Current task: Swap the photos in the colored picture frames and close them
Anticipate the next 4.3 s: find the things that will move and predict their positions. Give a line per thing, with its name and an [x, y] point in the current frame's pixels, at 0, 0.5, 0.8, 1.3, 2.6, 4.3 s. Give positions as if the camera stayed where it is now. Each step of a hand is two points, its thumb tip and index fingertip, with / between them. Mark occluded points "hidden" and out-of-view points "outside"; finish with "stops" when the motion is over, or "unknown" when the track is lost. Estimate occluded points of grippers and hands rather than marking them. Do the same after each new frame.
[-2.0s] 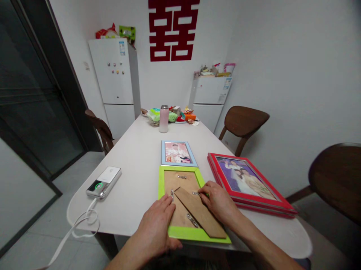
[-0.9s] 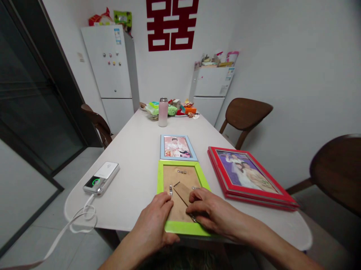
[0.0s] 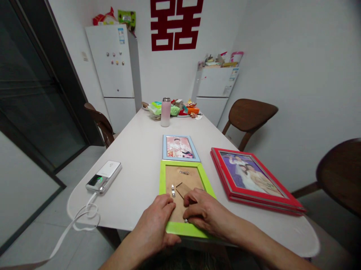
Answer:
green picture frame: [187, 194] [187, 194] [187, 194] [187, 195] [188, 194] [260, 156]
left hand: [178, 247]/[179, 208] [179, 245]/[179, 208] [179, 246]/[179, 208] [180, 244]/[181, 209] [179, 245]/[175, 223] [251, 177]/[228, 154]
right hand: [188, 217]/[183, 221] [194, 219]/[185, 225] [178, 193]/[174, 196] [170, 194]/[167, 199] [180, 167]/[179, 170] unknown

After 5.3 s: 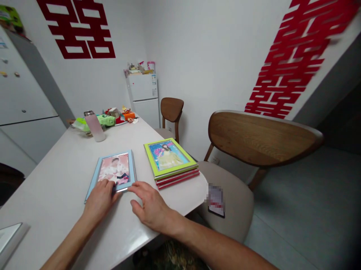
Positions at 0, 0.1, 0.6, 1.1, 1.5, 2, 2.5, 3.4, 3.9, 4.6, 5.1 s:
light blue picture frame: [113, 173] [111, 189] [103, 216] [102, 215] [107, 217] [112, 219] [113, 218] [109, 219] [111, 218] [110, 215] [103, 220]
brown backing board with stand: hidden hidden hidden [102, 212] [101, 220] [101, 224] [105, 221] [103, 221] [106, 221] [99, 220] [63, 235]
pink portrait photo: [115, 170] [112, 188] [106, 208] hidden hidden hidden hidden hidden hidden hidden hidden
left hand: [120, 192]/[117, 189] [119, 217]/[115, 213] [114, 254]/[107, 237] [80, 254]/[66, 234] [89, 267]/[81, 241] [94, 269]/[84, 242] [95, 246]/[88, 222] [88, 246]/[88, 221] [89, 247]/[89, 220] [93, 239]/[90, 217] [52, 238]/[65, 230]
right hand: [133, 204]/[125, 190] [133, 207]/[128, 188] [135, 197]/[134, 179] [110, 225]/[106, 214] [117, 225]/[106, 220] [125, 210]/[118, 203] [126, 198]/[122, 199] [114, 246]/[107, 251] [109, 188]/[111, 190] [124, 222]/[120, 207] [94, 226]/[91, 213]

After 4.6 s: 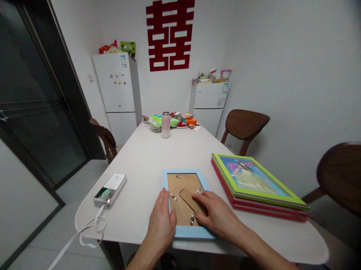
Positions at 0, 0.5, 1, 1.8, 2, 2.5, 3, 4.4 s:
light blue picture frame: [188, 200] [194, 201] [191, 199] [195, 198] [192, 201] [189, 204] stops
brown backing board with stand: [187, 199] [174, 194] [143, 202] [135, 198] stops
pink portrait photo: hidden hidden [190, 199] [179, 184] [157, 192] [158, 199] [159, 186] [188, 198]
left hand: [171, 211]/[168, 192] [158, 191]/[160, 191] [132, 198]/[129, 190] [183, 206]/[183, 181] [149, 202]/[143, 186] [145, 216]/[140, 203] [166, 211]/[166, 189] [186, 227]/[184, 210]
right hand: [199, 213]/[193, 198] [188, 200]/[182, 189] [211, 198]/[207, 185] [210, 192]/[209, 175] [211, 196]/[209, 183] [208, 197]/[205, 187] [169, 184]/[164, 174] [199, 189]/[196, 183]

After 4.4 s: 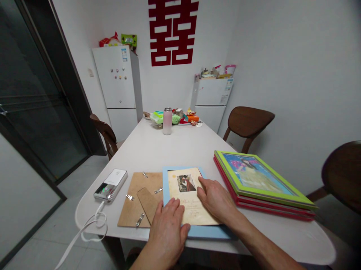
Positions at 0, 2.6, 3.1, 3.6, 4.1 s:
brown backing board with stand: [143, 198] [143, 203] [145, 189] [194, 202] [190, 198]
pink portrait photo: [190, 196] [197, 202] [197, 202] hidden hidden
left hand: [188, 225]/[186, 207] [137, 243]/[140, 216] [131, 224]/[136, 200] [194, 231]/[191, 211] [200, 241]/[193, 217]
right hand: [201, 187]/[198, 180] [154, 231]/[153, 205] [168, 218]/[157, 198] [222, 223]/[209, 208] [211, 220]/[202, 205]

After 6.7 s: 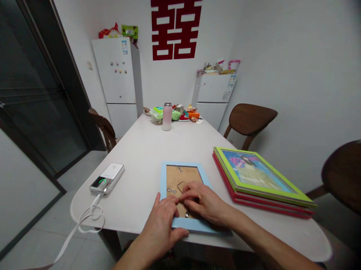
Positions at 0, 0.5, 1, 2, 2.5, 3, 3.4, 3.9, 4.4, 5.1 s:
green picture frame: [256, 173] [256, 173] [256, 173] [256, 173] [209, 170] [182, 157] [182, 145] stops
light blue picture frame: [188, 193] [189, 192] [218, 179] [264, 163] [210, 149] [182, 139] [183, 139] [183, 139] [183, 139] [191, 156]
brown backing board with stand: [186, 191] [187, 190] [200, 165] hidden hidden hidden hidden hidden hidden hidden
pink portrait photo: hidden hidden hidden [261, 162] [210, 148] [182, 139] [183, 138] [183, 138] [183, 138] [191, 155]
stack of red picture frames: [265, 207] [265, 207] [265, 207] [265, 207] [209, 178] [184, 162] [187, 164] stops
left hand: [185, 235]/[181, 220] [187, 235]/[187, 218] [222, 200]/[212, 201] [244, 178]/[235, 166] [192, 172]/[191, 156] unknown
right hand: [184, 200]/[177, 202] [200, 212]/[185, 208] [213, 192]/[197, 183] [285, 169]/[277, 168] [227, 158]/[220, 159] [199, 143]/[198, 142] [198, 142]/[206, 122] [204, 140]/[193, 143] [192, 137]/[187, 158] [190, 169]/[188, 156]

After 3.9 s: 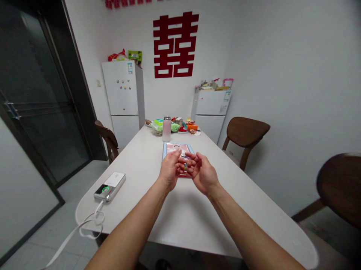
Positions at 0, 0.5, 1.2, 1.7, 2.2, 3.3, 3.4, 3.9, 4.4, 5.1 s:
light blue picture frame: [178, 151] [178, 151] [186, 165] [200, 213] [193, 212] stops
brown backing board with stand: hidden hidden hidden [198, 211] [191, 211] stops
pink portrait photo: [178, 150] [178, 150] [186, 164] hidden hidden hidden hidden hidden hidden hidden
left hand: [182, 147]/[184, 149] [166, 146]/[179, 165] [181, 172]/[181, 168] [207, 255]/[214, 227] [214, 247]/[216, 236] [169, 217]/[168, 194] [168, 217]/[168, 194] [168, 216]/[168, 193] [168, 216]/[169, 193] [174, 215]/[170, 193]
right hand: [195, 152]/[187, 153] [186, 149]/[183, 167] [185, 177]/[184, 165] [224, 196]/[210, 184] [210, 202]/[207, 187] [190, 186]/[186, 186] [184, 183]/[181, 187] [176, 194]/[174, 190] [179, 206]/[175, 201] [201, 222]/[192, 208]

